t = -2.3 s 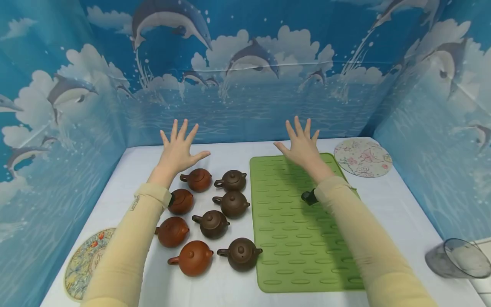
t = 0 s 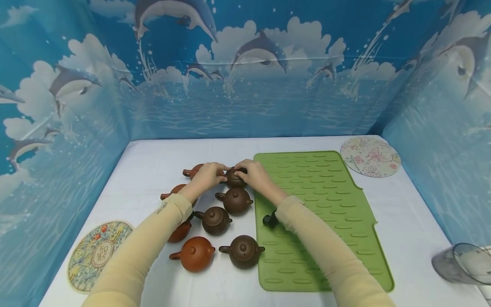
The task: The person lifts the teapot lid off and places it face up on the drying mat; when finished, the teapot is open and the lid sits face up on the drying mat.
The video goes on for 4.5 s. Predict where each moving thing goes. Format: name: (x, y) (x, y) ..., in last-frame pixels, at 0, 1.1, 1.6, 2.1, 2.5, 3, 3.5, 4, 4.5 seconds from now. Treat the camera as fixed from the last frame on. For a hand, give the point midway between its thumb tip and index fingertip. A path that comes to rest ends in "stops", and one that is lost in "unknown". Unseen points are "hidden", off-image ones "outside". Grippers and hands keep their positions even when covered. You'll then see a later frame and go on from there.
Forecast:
small dark brown teapot lid: (236, 172) (269, 164) (278, 171) (275, 176) stops
left hand: (236, 174) (237, 175) (237, 174) (237, 174) (237, 173) (230, 183) (233, 194) stops
right hand: (242, 171) (279, 160) (286, 165) (285, 168) (289, 166) (280, 164) (246, 186) (239, 194) (240, 194)

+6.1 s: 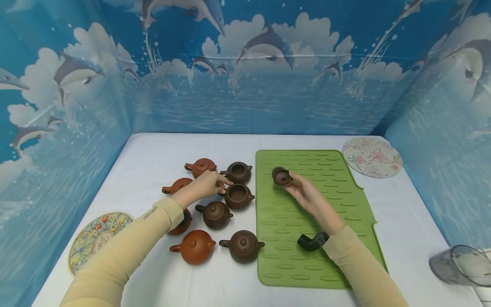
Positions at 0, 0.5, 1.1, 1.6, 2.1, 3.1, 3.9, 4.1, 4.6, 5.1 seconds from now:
dark brown teapot lid: (283, 177) (283, 188) (282, 193) stops
dark brown teapot lid: (215, 210) (215, 210) (215, 210) (215, 210) (215, 210) (214, 211) (215, 208) (215, 208) (232, 194) (256, 201)
left hand: (236, 188) (236, 188) (236, 188) (234, 187) (219, 201) (214, 208) stops
right hand: (296, 174) (292, 181) (291, 185) (294, 183) (269, 185) (221, 209) (219, 211) (219, 210) (243, 191) (266, 192)

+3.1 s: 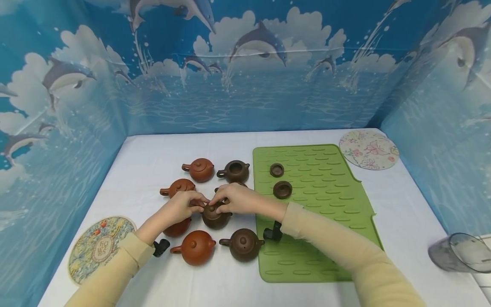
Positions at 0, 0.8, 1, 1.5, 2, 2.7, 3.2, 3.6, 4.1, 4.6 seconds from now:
dark brown teapot lid: (213, 211) (214, 208) (214, 208) (231, 193) (255, 199) (289, 207) (291, 211) stops
right hand: (220, 209) (218, 211) (218, 210) (241, 189) (264, 190) (298, 199) (298, 203) (300, 202) (304, 199) (299, 197)

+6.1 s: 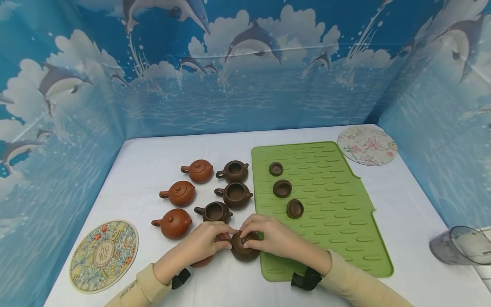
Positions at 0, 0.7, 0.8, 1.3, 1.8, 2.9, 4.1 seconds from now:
dark brown teapot lid: (244, 240) (248, 235) (252, 231) (267, 222) (282, 226) (300, 238) hidden
right hand: (249, 243) (256, 232) (261, 227) (276, 219) (292, 218) (308, 226) (233, 221)

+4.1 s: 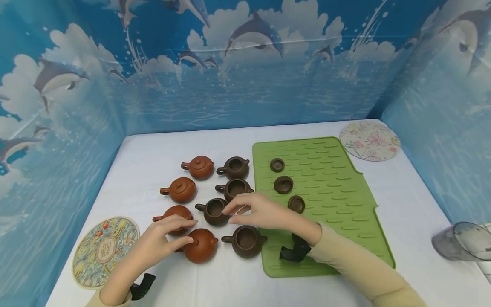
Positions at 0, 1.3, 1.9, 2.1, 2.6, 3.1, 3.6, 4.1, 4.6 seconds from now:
red clay teapot lid: (198, 242) (196, 243) (204, 236) (224, 223) (275, 209) (320, 203) (338, 227) stops
left hand: (203, 232) (194, 245) (194, 246) (194, 246) (194, 246) (193, 246) (193, 246) (194, 246) (188, 231)
right hand: (234, 218) (200, 245) (211, 231) (234, 217) (283, 204) (330, 197) (345, 219) (343, 215) (307, 193)

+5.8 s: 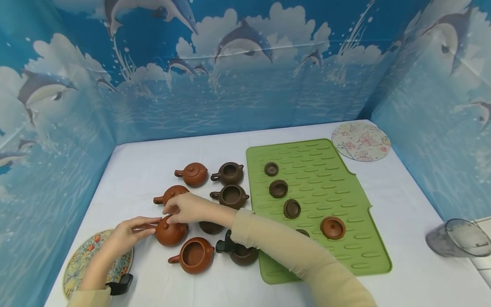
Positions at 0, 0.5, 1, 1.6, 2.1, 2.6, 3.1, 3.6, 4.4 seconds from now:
red clay teapot lid: (169, 227) (168, 226) (168, 226) (166, 217) (192, 201) (279, 187) (323, 196) stops
left hand: (166, 226) (166, 226) (166, 226) (166, 227) (167, 227) (166, 227) (166, 227) (166, 226) (163, 212)
right hand: (173, 218) (170, 228) (170, 227) (174, 211) (202, 190) (289, 179) (334, 187) (333, 190) (312, 172)

